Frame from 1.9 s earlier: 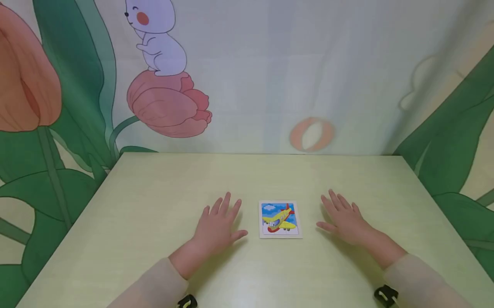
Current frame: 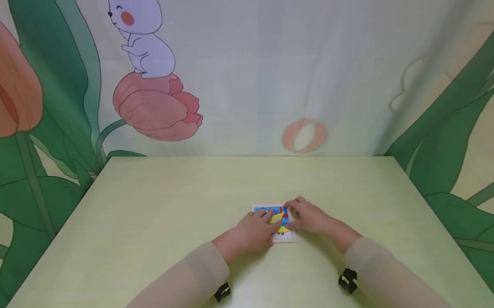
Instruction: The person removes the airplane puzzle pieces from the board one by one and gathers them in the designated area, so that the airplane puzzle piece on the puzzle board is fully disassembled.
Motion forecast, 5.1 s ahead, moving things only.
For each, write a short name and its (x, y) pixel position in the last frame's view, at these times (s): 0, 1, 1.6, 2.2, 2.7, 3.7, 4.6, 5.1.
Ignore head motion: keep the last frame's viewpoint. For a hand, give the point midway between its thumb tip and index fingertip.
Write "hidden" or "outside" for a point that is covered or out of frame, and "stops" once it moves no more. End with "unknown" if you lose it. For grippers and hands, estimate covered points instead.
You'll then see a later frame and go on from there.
puzzle piece with red airplane tail: (283, 210) (284, 211) (284, 211) (289, 210) (301, 210) (330, 208) (352, 207) (363, 209)
right hand: (282, 212) (284, 202) (282, 202) (289, 200) (300, 202) (326, 199) (346, 198) (356, 200)

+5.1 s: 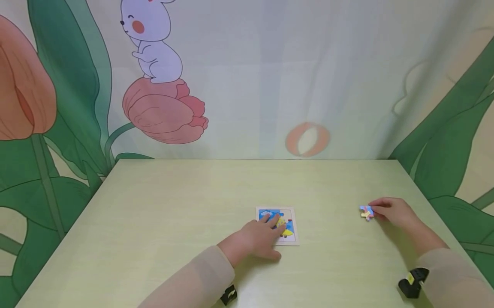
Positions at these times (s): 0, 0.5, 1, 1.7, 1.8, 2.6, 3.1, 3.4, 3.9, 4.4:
puzzle piece with red airplane tail: (367, 211) (375, 213) stops
right hand: (360, 203) (368, 204) (370, 203) (368, 201) (366, 200) (354, 200) (341, 201) (326, 200) (306, 202) (283, 205)

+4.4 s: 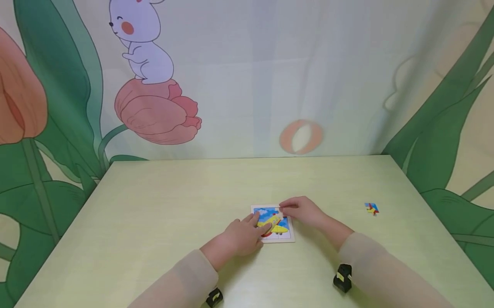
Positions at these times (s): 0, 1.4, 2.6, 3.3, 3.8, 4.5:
blue sky edge puzzle piece: (271, 210) (272, 209) (306, 208) (325, 205) (336, 201) (342, 205)
right hand: (278, 203) (277, 201) (307, 201) (325, 199) (335, 194) (342, 199)

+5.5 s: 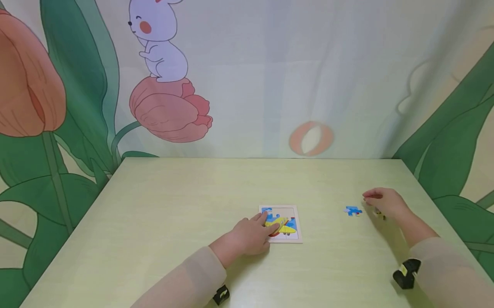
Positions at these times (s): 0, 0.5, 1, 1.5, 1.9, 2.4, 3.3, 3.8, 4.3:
blue corner puzzle piece with cloud: (267, 210) (267, 210) (267, 210) (267, 210) (267, 210) (268, 211) (274, 209) (289, 208) (301, 209)
right hand: (354, 195) (339, 197) (311, 201) (277, 204) (272, 207) (270, 203) (274, 201) (289, 200) (299, 201)

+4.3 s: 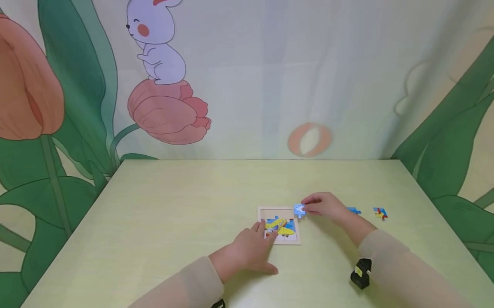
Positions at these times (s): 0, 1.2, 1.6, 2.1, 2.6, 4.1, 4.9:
blue corner puzzle piece with cloud: (299, 210) (321, 209) (324, 210) stops
right hand: (298, 202) (317, 201) (321, 202) (322, 201) (318, 197) (287, 216) (287, 214)

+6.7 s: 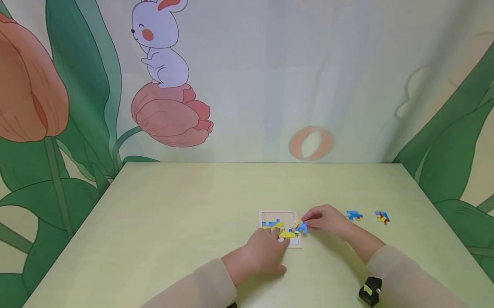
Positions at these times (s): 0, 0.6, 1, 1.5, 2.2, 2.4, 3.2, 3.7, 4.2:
blue and yellow puzzle piece: (299, 228) (312, 229) (321, 229) (336, 230) (364, 235) (370, 235) (391, 237) stops
right hand: (299, 217) (310, 218) (318, 219) (332, 220) (358, 225) (363, 224) (383, 227) (384, 226) (372, 218)

